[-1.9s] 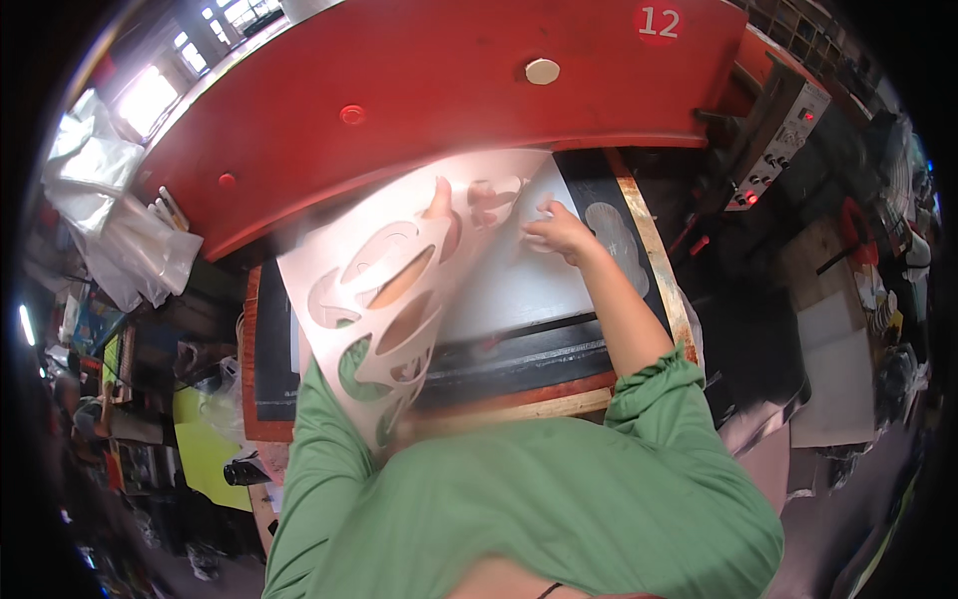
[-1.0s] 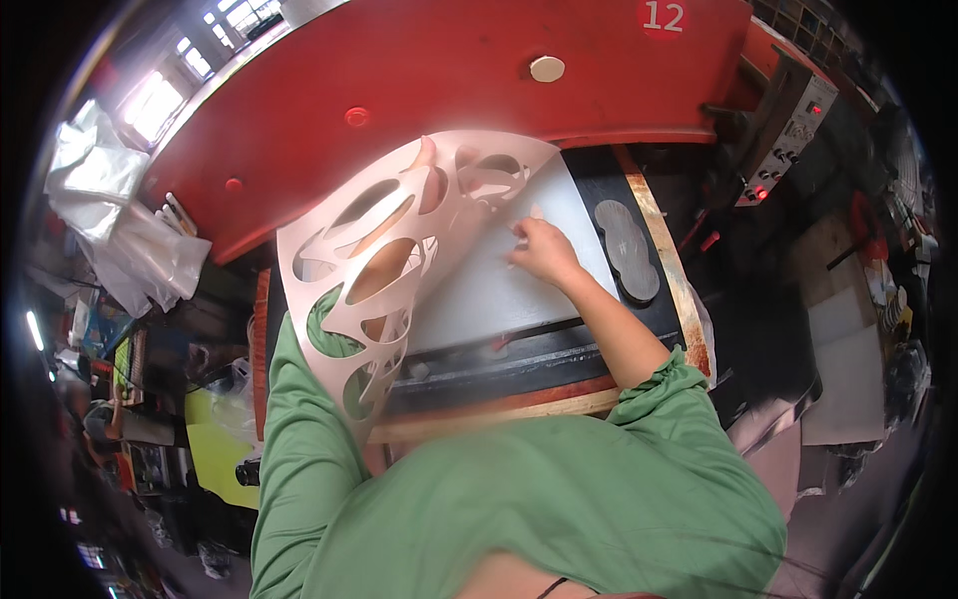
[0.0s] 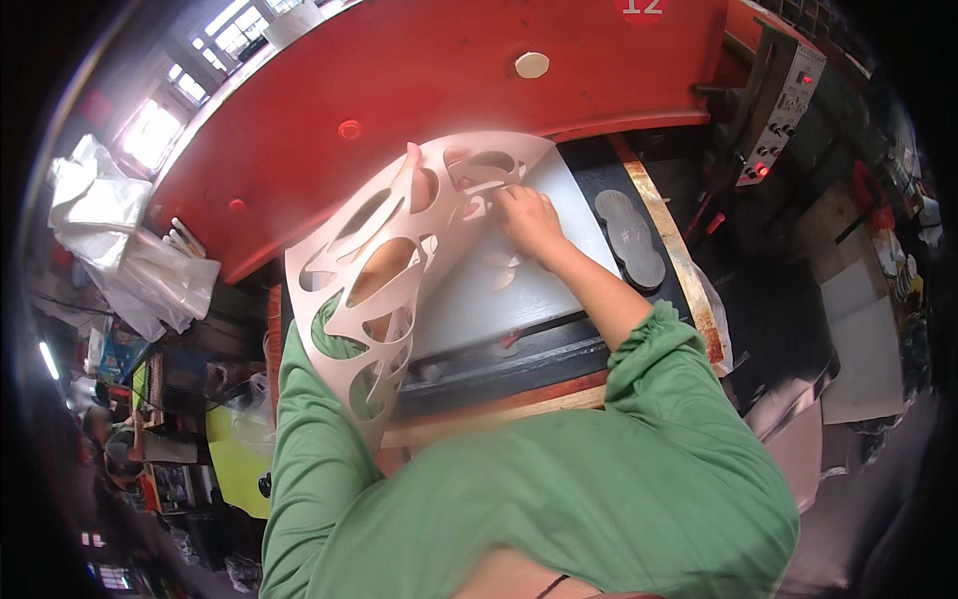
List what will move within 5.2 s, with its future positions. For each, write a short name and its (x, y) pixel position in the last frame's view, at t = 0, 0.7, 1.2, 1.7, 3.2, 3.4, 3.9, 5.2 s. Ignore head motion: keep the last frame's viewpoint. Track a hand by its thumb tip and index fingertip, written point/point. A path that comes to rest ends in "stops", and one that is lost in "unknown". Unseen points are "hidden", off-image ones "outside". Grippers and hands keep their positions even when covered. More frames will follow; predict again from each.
pale pink sheet with die-cut holes: (407, 247) (407, 251) (400, 258) (406, 258) (396, 270) (392, 270) (390, 254) (439, 253)
left hand: (411, 145)/(466, 154) (404, 147)/(459, 153) (424, 158)/(475, 174) (431, 172)/(474, 187) (435, 198)/(462, 210) (436, 198)/(459, 209) (436, 197)/(451, 210) (430, 189)/(437, 200)
right hand: (508, 221)/(500, 200) (495, 264)/(497, 236) (445, 260)/(460, 225) (491, 248)/(484, 230) (481, 238)/(486, 235) (515, 239)/(521, 233) (468, 271)/(473, 247) (497, 240)/(497, 219)

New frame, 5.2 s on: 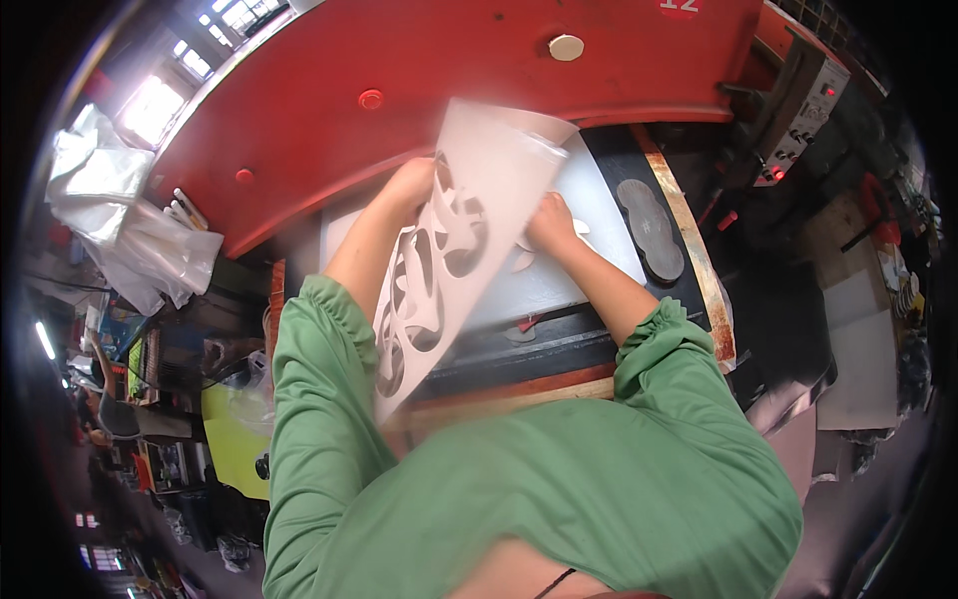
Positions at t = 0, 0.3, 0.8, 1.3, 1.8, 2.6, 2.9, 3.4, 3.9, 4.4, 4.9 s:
pale pink sheet with die-cut holes: (457, 232) (473, 225) (471, 233) (480, 286) (483, 286) (462, 277) (461, 259) (460, 245) (450, 233) (440, 214) (436, 214)
left hand: (451, 165)/(458, 177) (441, 141)/(448, 152) (478, 124)/(470, 136) (448, 266)/(453, 241) (455, 272)/(465, 260) (428, 228)/(440, 231) (423, 216)/(438, 218) (420, 207)/(438, 204) (397, 194)/(409, 195) (400, 166)/(411, 178) (396, 166)/(406, 173)
right hand: (515, 222)/(516, 201) (514, 228)/(510, 204) (468, 243)/(458, 227) (469, 291)/(457, 276) (496, 288)/(496, 256) (500, 247)/(500, 220) (491, 245)/(494, 219) (492, 244)/(499, 225) (485, 245)/(489, 237) (429, 224)/(429, 218) (429, 216)/(428, 215)

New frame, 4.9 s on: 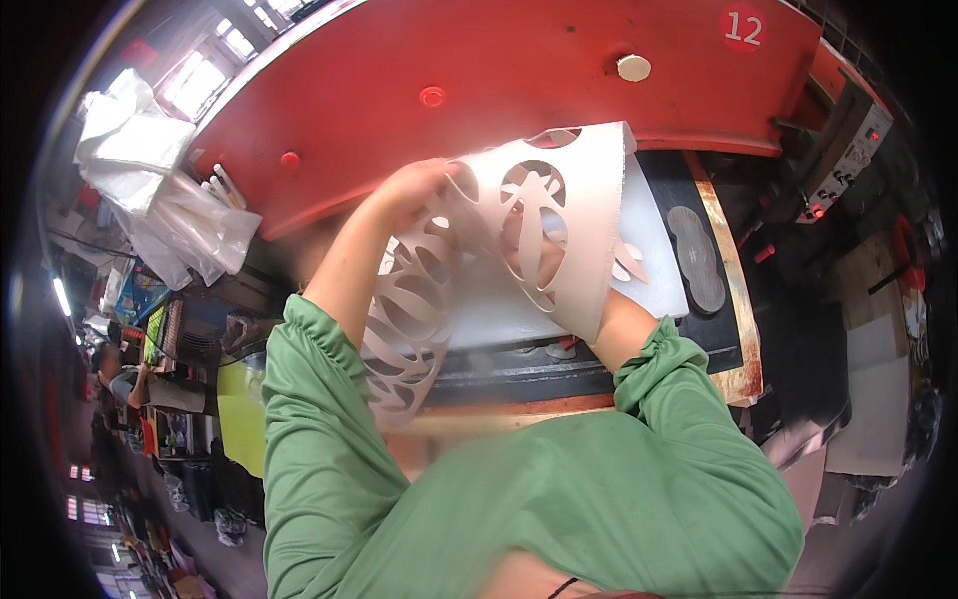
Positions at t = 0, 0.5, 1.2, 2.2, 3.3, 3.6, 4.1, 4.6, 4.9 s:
pale pink sheet with die-cut holes: (491, 222) (497, 227) (502, 207) (485, 225) (497, 325) (500, 324) (471, 329) (469, 326) (503, 319)
left hand: (455, 167)/(463, 176) (464, 173)/(476, 179) (445, 146)/(457, 157) (463, 138)/(477, 148) (448, 309)/(439, 294) (485, 287)/(467, 277) (360, 354)/(348, 351) (344, 373)/(346, 368) (433, 411)/(418, 364)
right hand: (484, 222)/(481, 221) (504, 224)/(496, 225) (547, 227)/(546, 238) (472, 229)/(446, 231) (641, 419)/(630, 417) (734, 370)/(738, 368) (478, 357)/(467, 323) (476, 347)/(471, 316) (639, 337)/(662, 300)

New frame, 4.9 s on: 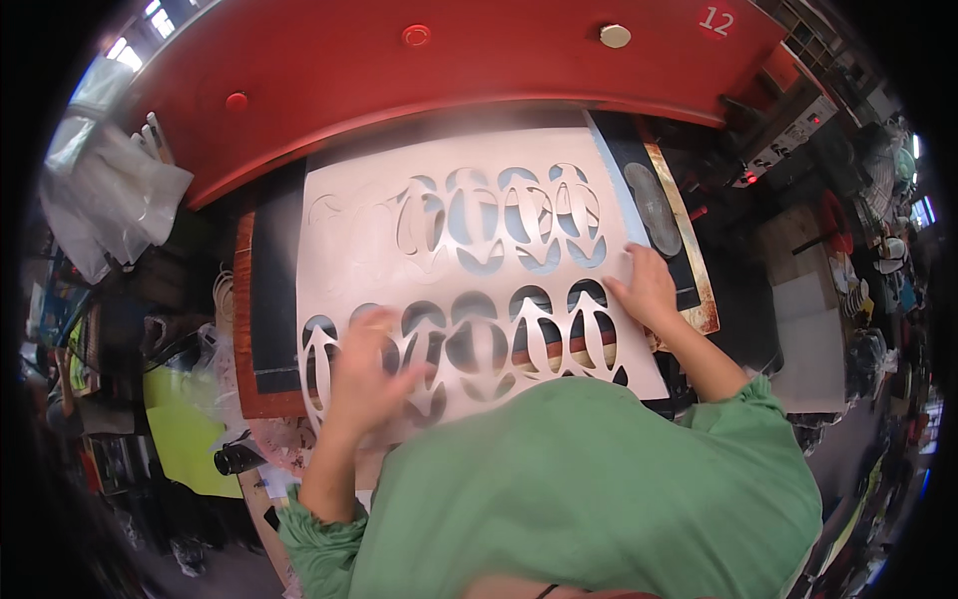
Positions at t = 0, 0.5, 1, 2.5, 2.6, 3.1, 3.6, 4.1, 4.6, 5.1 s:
pale pink sheet with die-cut holes: (464, 273) (500, 272) (413, 82) (376, 135) (377, 138) (368, 146) (361, 146) (358, 138) (369, 113) (345, 118)
bunch of small pink cut-out pieces: hidden hidden (536, 201) (536, 195) (538, 197) (518, 187) hidden hidden hidden hidden
left hand: (416, 374)/(396, 321) (521, 392)/(545, 346) outside outside outside outside outside outside outside outside
right hand: (607, 282)/(626, 246) (637, 201)/(623, 183) (560, 229)/(567, 170) (533, 200)/(556, 193) (534, 202)/(556, 193) (506, 197)/(516, 191) (378, 198)/(416, 189) (400, 190)/(424, 184) (369, 178)/(378, 170) (344, 246)/(363, 205)

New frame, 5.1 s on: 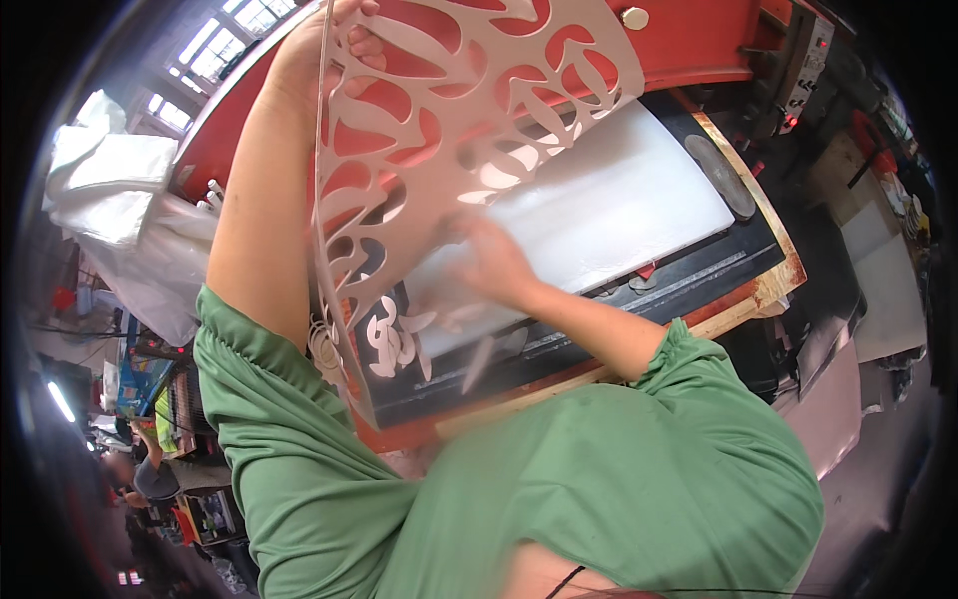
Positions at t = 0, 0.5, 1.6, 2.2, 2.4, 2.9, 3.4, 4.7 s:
pale pink sheet with die-cut holes: (434, 142) (434, 150) (459, 159) (466, 160) (472, 163) (473, 159) (470, 153) (482, 155)
left hand: outside/(375, 13) (344, 54)/(366, 74) (457, 236)/(437, 209) (446, 219)/(442, 197) (444, 221)/(441, 200) (433, 176)/(431, 156) (444, 167)/(435, 149) (444, 157)/(440, 142)
right hand: (450, 268)/(459, 226) (445, 239)/(470, 187) (451, 224)/(472, 194) (493, 229)/(496, 224) (555, 174)/(556, 176) (461, 266)/(464, 253) (438, 237)/(461, 216) (487, 324)/(497, 311)

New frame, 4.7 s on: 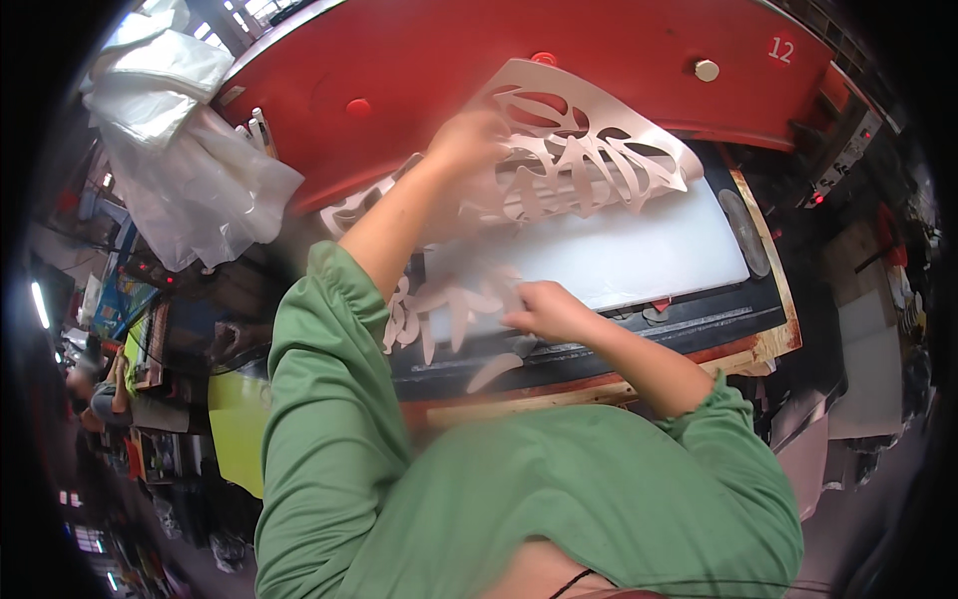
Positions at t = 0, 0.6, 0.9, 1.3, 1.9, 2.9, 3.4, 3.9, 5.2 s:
left hand: (503, 149)/(501, 134) (514, 138)/(506, 117) (511, 138)/(507, 118) (509, 136)/(507, 119) (516, 152)/(505, 131) (487, 139)/(484, 128) (458, 189)/(444, 185) (462, 144)/(444, 144) (465, 115)/(448, 119)
right hand: (505, 321)/(515, 311) (517, 230)/(519, 220) (476, 285)/(475, 260) (460, 250)/(465, 251) (491, 248)/(502, 231) (481, 190)/(473, 174) (492, 171)/(489, 162) (495, 253)/(498, 236) (432, 200)/(431, 198)

